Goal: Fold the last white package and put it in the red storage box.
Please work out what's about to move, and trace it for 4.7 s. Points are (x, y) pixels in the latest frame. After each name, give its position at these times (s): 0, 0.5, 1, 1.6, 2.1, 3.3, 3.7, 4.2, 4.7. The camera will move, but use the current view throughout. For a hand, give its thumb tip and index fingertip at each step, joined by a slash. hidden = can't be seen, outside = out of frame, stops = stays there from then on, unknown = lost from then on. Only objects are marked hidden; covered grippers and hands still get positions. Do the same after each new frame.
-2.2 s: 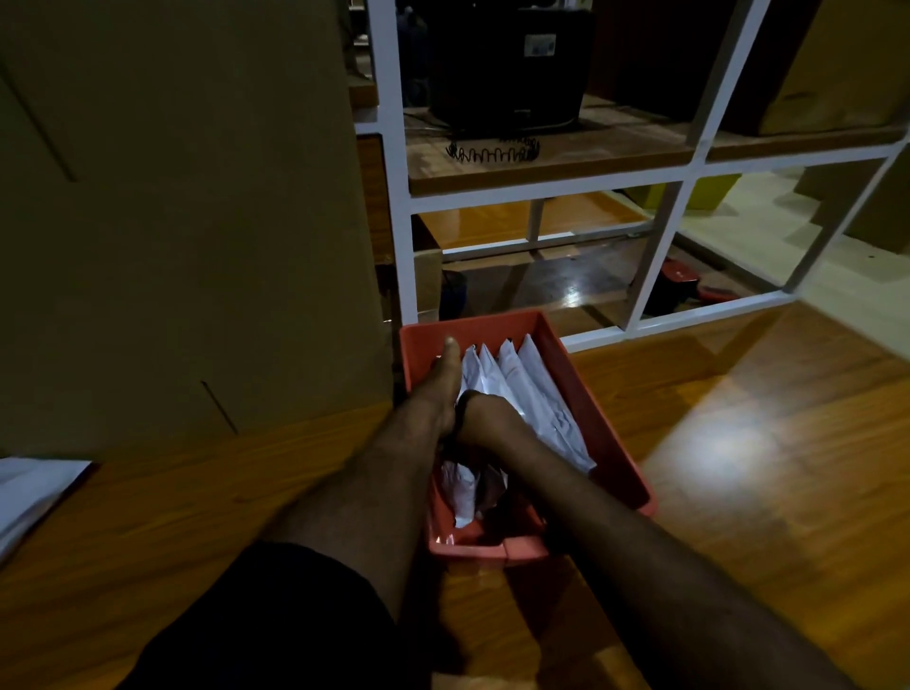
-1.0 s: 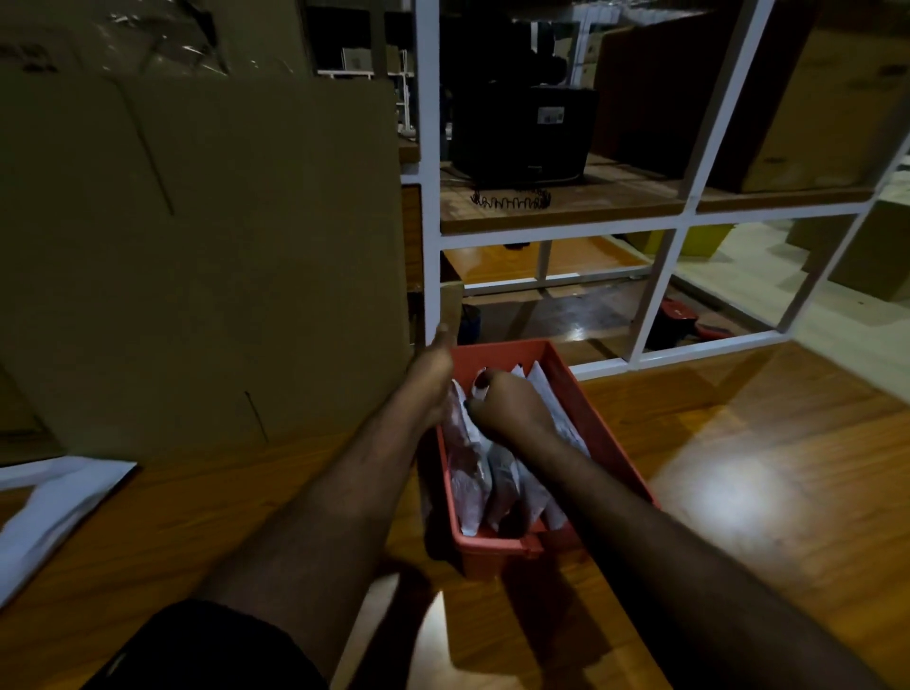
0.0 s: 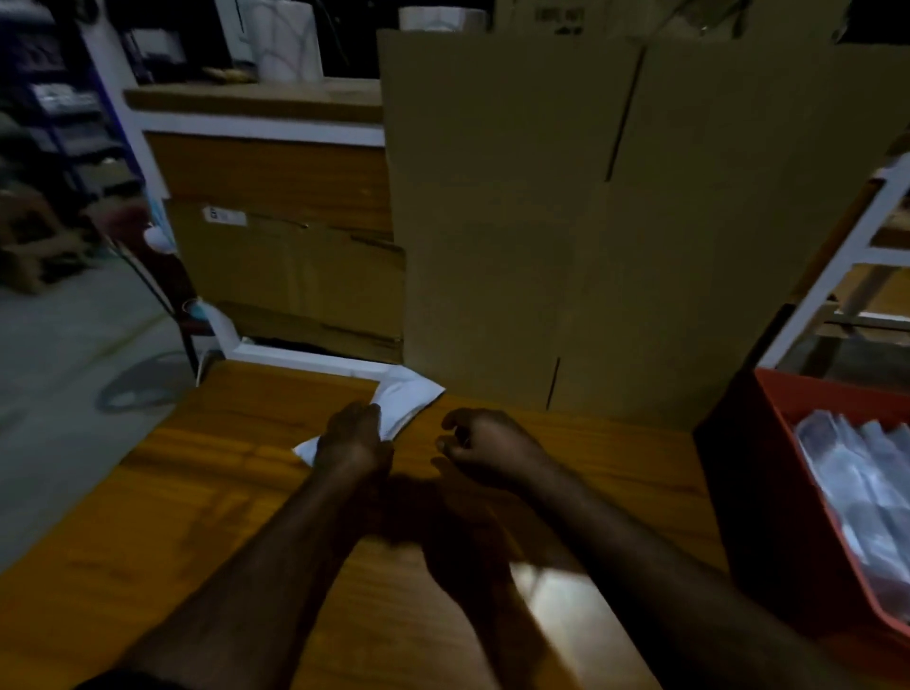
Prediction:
white plastic package: (373, 415) (404, 496) (436, 559) (424, 576) (425, 590) (441, 601) (440, 615) (444, 618) (450, 628)
left hand: (393, 447)/(377, 412) (369, 512)/(386, 480) (386, 520)/(389, 494) (389, 580)/(393, 528) (396, 592)/(389, 543) (404, 569)/(399, 521) (412, 594)/(397, 539) (411, 601)/(401, 539) (419, 652)/(420, 576)
right hand: (438, 442)/(441, 421) (414, 498)/(411, 487) (444, 520)/(432, 497) (426, 589)/(431, 541) (426, 604)/(431, 554) (451, 578)/(450, 536) (441, 606)/(458, 560) (439, 611)/(454, 553) (431, 651)/(440, 584)

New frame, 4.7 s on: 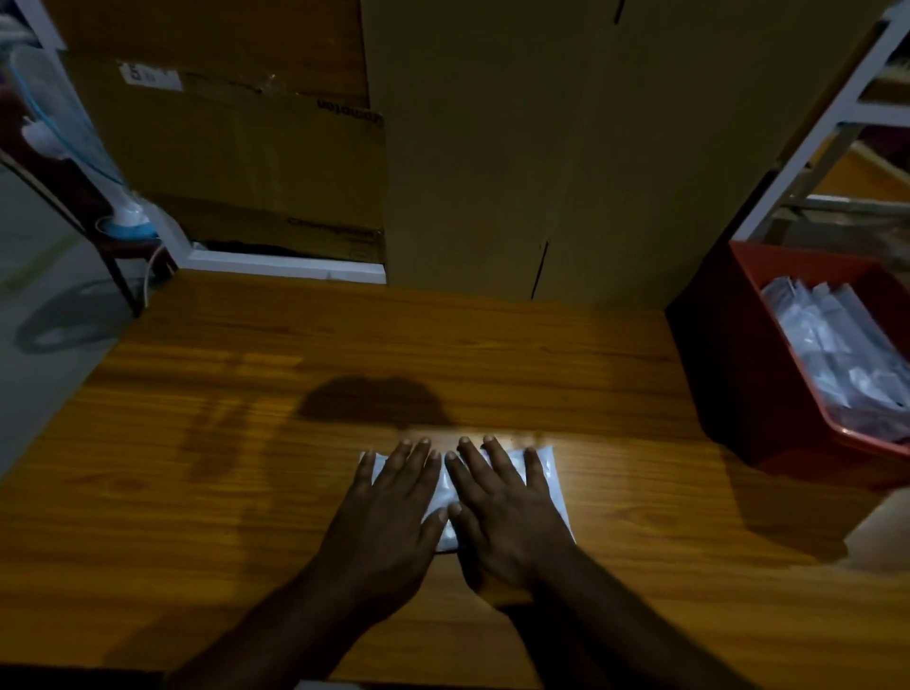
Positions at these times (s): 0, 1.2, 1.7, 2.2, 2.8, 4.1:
white plastic package: (452, 497) outside (800, 346) (772, 353) (776, 371) (769, 370)
left hand: (444, 503)/(435, 445) (884, 197)/(863, 114) unknown
right hand: (455, 501)/(453, 451) outside (793, 331)/(789, 328) (781, 368)/(770, 357) (776, 377)/(760, 324) (792, 354)/(797, 318)

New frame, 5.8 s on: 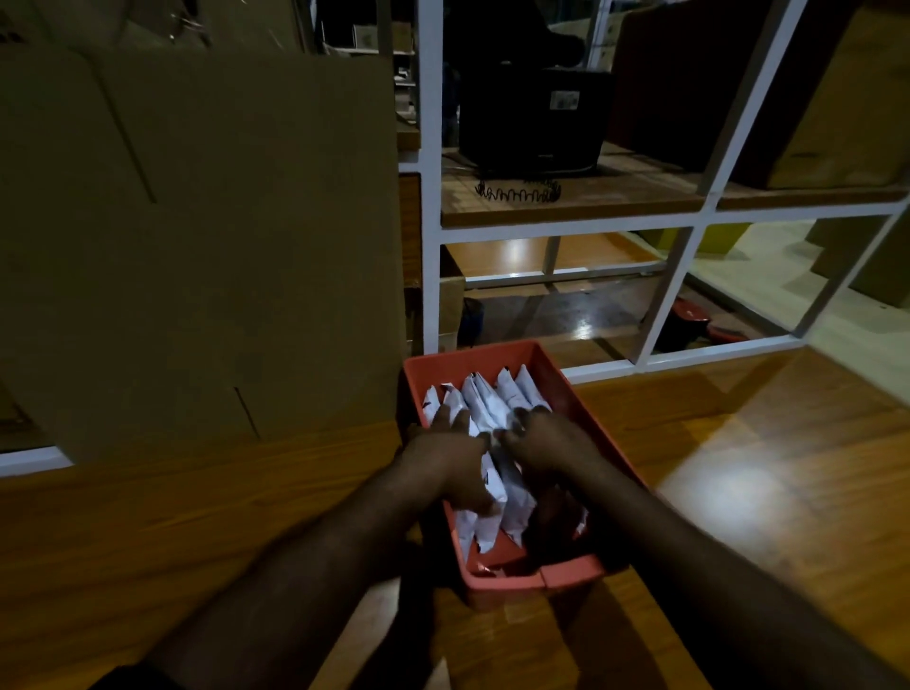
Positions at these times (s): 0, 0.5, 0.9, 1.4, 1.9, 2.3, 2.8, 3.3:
red plastic storage box: (519, 467) (522, 469) (485, 490) (431, 521) (274, 480) (265, 482) (269, 469) (240, 476)
white plastic package: (455, 472) (228, 509) stops
left hand: (497, 502)/(491, 427) (425, 436)/(438, 437) unknown
right hand: (496, 428)/(512, 411) (556, 388)/(565, 395) unknown

